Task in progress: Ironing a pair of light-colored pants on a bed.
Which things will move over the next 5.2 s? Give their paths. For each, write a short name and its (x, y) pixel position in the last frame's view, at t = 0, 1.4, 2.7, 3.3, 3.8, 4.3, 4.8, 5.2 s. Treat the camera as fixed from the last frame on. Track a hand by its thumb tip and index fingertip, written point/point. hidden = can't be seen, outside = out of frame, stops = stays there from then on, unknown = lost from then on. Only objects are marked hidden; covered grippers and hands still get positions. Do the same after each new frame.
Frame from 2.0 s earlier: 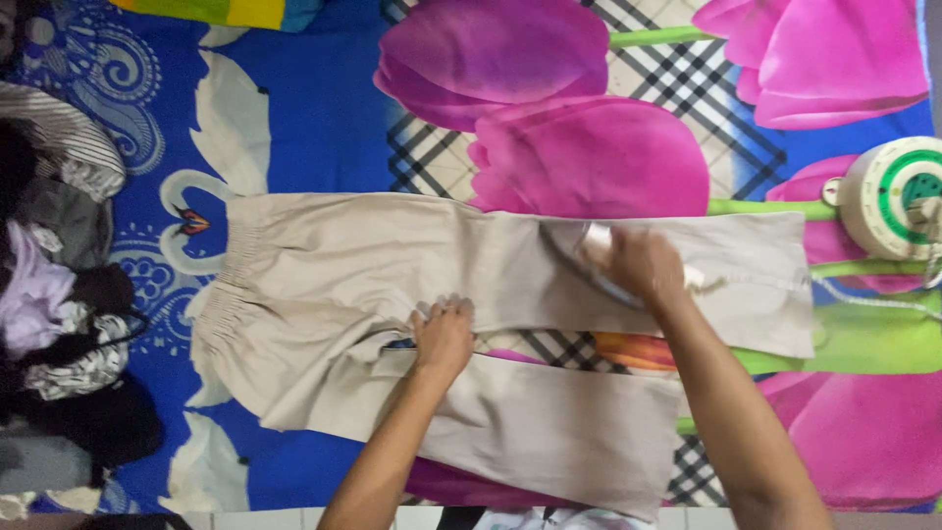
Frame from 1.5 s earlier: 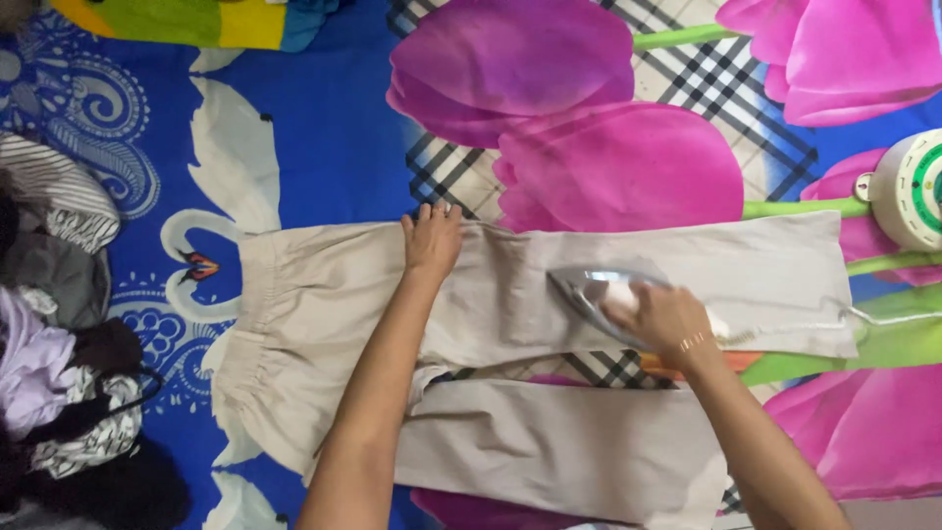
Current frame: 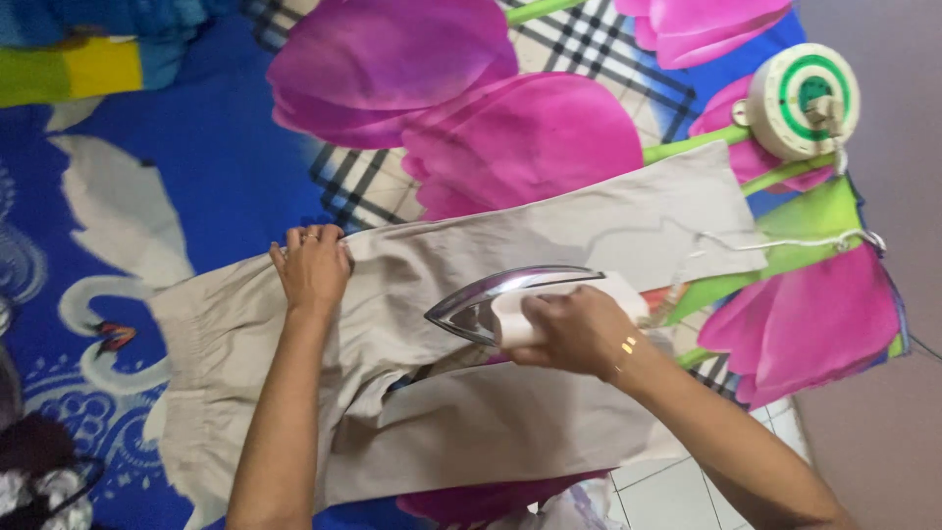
white and chrome clothes iron: (523, 306) (579, 294) (528, 316) (543, 309) (543, 318) (541, 312) (535, 314) (523, 314)
beige pants with elastic waistband: (412, 324) (434, 337) (431, 337) (449, 325) (444, 331) (451, 322) (438, 322) (429, 327)
left hand: (342, 248)/(336, 235) (384, 388)/(390, 372) (434, 402)/(425, 364) (439, 319)/(424, 302) (445, 258)/(416, 216) (422, 207)/(424, 207) (419, 203)/(418, 191) (403, 394)/(407, 384)
right hand: (514, 359)/(538, 318) (568, 321)/(578, 287) (515, 347)/(531, 317) (537, 330)/(550, 305) (540, 346)/(552, 316) (535, 346)/(549, 317) (523, 349)/(534, 317) (507, 363)/(518, 328)

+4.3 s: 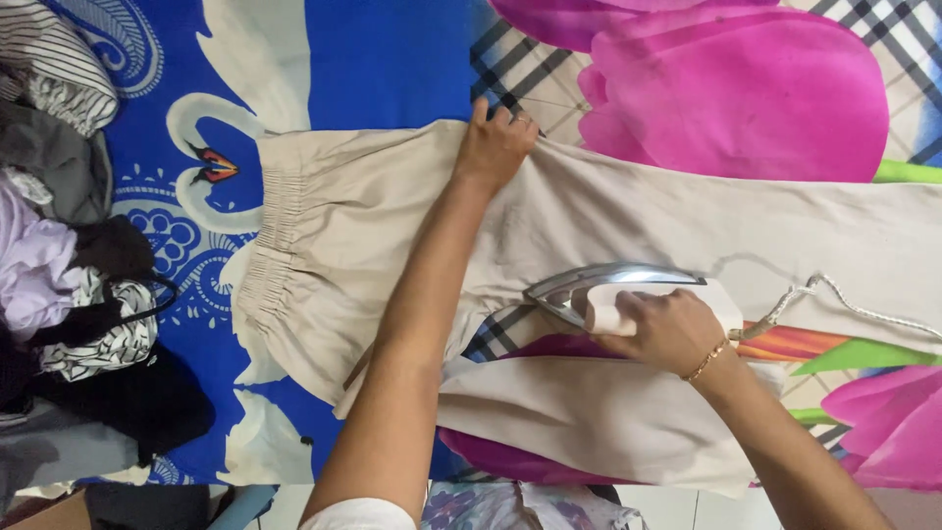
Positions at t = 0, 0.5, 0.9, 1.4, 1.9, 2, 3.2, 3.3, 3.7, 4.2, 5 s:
white and chrome clothes iron: (621, 302) (614, 303) (600, 298) (575, 290) (566, 285) (567, 291) (585, 249) (592, 282) (608, 260) (590, 270) (660, 224)
beige pants with elastic waistband: (508, 272) (498, 271) (488, 274) (474, 279) (471, 275) (473, 277) (483, 280) (483, 280) (487, 281) (485, 279) (498, 272)
left hand: (521, 131)/(523, 131) (523, 126)/(529, 110) (438, 333)/(444, 324) (434, 334)/(436, 330) (434, 338)/(436, 332) (433, 340)/(434, 337) (433, 342)/(429, 336) (431, 345)/(433, 329) (446, 327)/(453, 313) (437, 319)/(443, 315) (446, 236)/(438, 228)
right hand: (600, 337)/(627, 310) (586, 337)/(609, 305) (564, 345)/(587, 311) (539, 332)/(569, 307) (535, 329)/(562, 303) (536, 327)/(562, 299) (556, 261)/(597, 250) (562, 305)/(598, 284) (592, 282)/(623, 264) (570, 319)/(584, 272) (635, 227)/(679, 220)

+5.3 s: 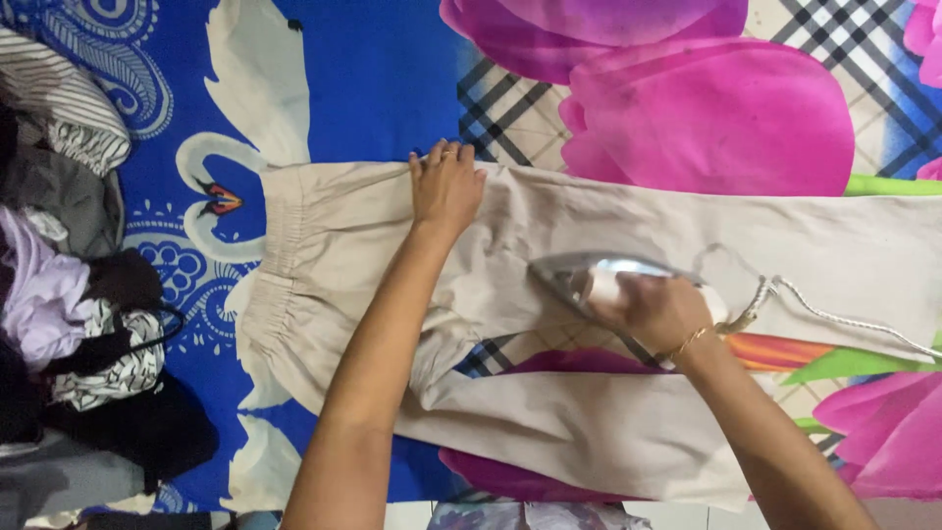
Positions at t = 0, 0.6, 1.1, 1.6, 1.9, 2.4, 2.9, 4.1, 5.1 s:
white and chrome clothes iron: (618, 297) (600, 222) (575, 211) (565, 227) (568, 250) (562, 232) (566, 182) (665, 235) (730, 255)
beige pants with elastic waistband: (493, 309) (494, 303) (497, 306) (492, 305) (497, 303) (490, 292) (482, 285) (468, 291) (468, 291)
left hand: (483, 170)/(467, 147) (479, 152)/(470, 149) (452, 168)/(434, 160) (435, 144)/(434, 134) (491, 363)/(490, 322) (477, 353)/(454, 325) (440, 335)/(442, 336) (542, 277)/(511, 224) (523, 196)/(507, 158)
right hand: (591, 306)/(626, 296) (570, 237)/(604, 215) (535, 222)/(576, 209) (533, 233)/(568, 226) (532, 249)/(562, 230) (522, 232)/(561, 223) (535, 185)/(571, 180) (635, 216)/(672, 233) (713, 257)/(751, 240)

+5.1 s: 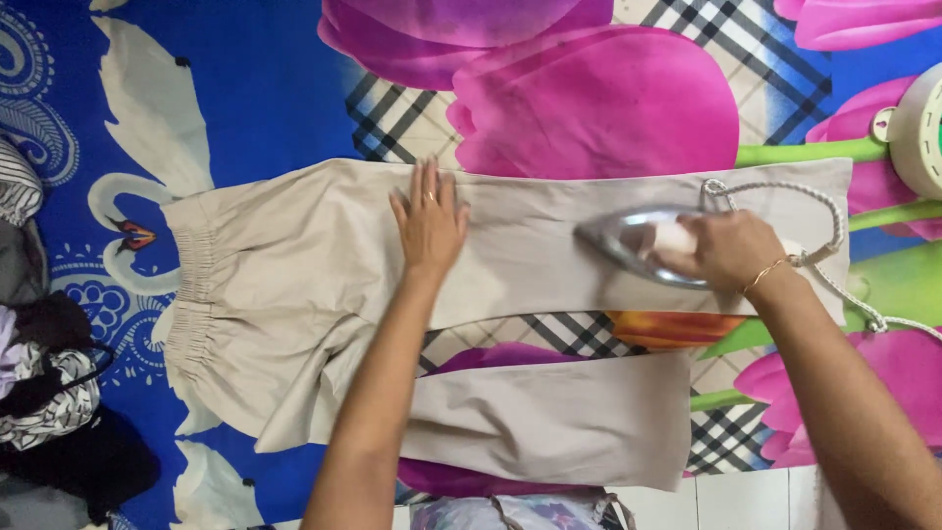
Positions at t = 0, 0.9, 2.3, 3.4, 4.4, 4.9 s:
white and chrome clothes iron: (670, 247) (517, 188) (798, 264) (719, 249) (599, 312) (831, 289)
beige pants with elastic waistband: (427, 302) (414, 305) (448, 309) stops
left hand: (467, 210)/(447, 176) (399, 166)/(386, 169) (545, 255)/(525, 214) (440, 249)/(436, 252) (432, 273)/(429, 276) (588, 266)/(567, 209)
right hand: (652, 251)/(689, 230) (486, 227)/(519, 199) (773, 220)/(820, 248) (639, 214)/(682, 216) (529, 292)/(565, 277) (723, 220)/(759, 230)

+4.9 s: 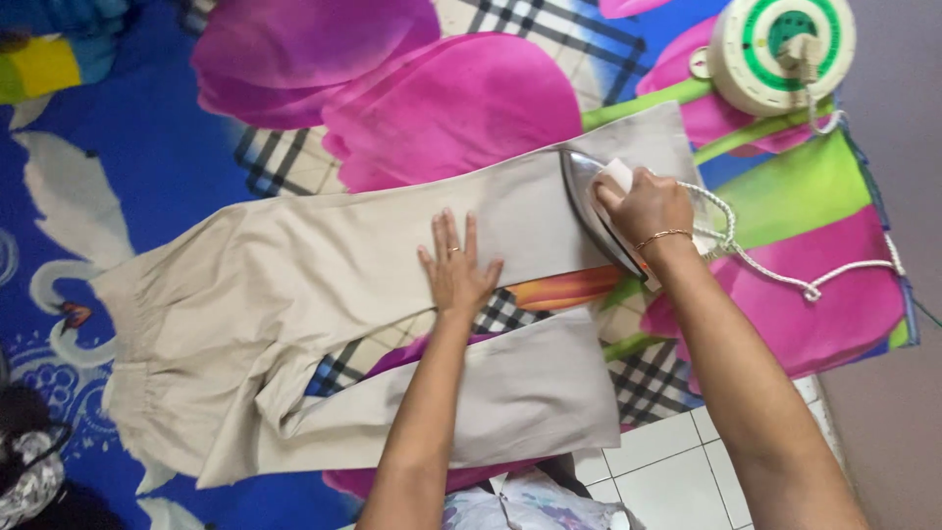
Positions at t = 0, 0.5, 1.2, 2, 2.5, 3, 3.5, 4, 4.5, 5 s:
white and chrome clothes iron: (618, 209) (847, 235) (905, 229) (887, 247) stops
beige pants with elastic waistband: (353, 317) (353, 317) (353, 317) (353, 317) (353, 317) (353, 317) (326, 355) outside hidden hidden
left hand: (502, 258)/(469, 212) (534, 269)/(523, 224) (574, 278)/(557, 225) (724, 333)/(737, 285) (654, 337)/(651, 299) (327, 397)/(318, 382) (224, 403)/(223, 420) outside unknown
right hand: (594, 187)/(633, 190) (766, 200)/(809, 212) (864, 216)/(870, 207) (800, 269)/(860, 237) (763, 287)/(770, 292) (327, 359)/(326, 344) (205, 308)/(160, 257) (19, 321)/(78, 330) unknown

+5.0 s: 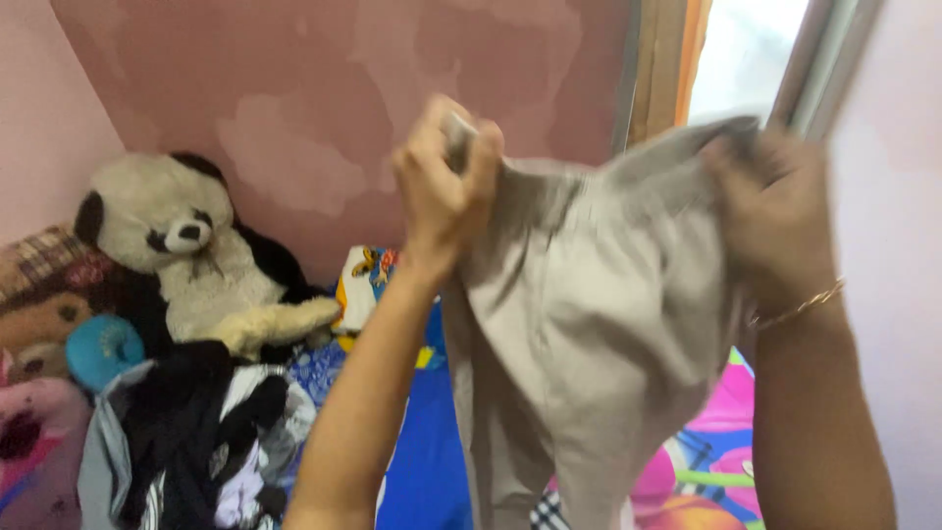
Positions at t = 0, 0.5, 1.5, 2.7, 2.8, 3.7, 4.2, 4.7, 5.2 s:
beige pants with elastic waistband: (589, 346) (567, 329) (471, 393) (570, 521) (570, 521) outside (590, 518) (562, 525) (561, 510)
left hand: (491, 124)/(467, 143) (533, 43)/(517, 53) (478, 270)/(470, 261) outside outside outside outside (556, 515)/(560, 507) (488, 420)/(490, 421)
right hand: (700, 147)/(684, 151) (749, 137)/(729, 127) (456, 514)/(434, 489) outside outside outside outside outside/(703, 528) (702, 499)/(698, 493)

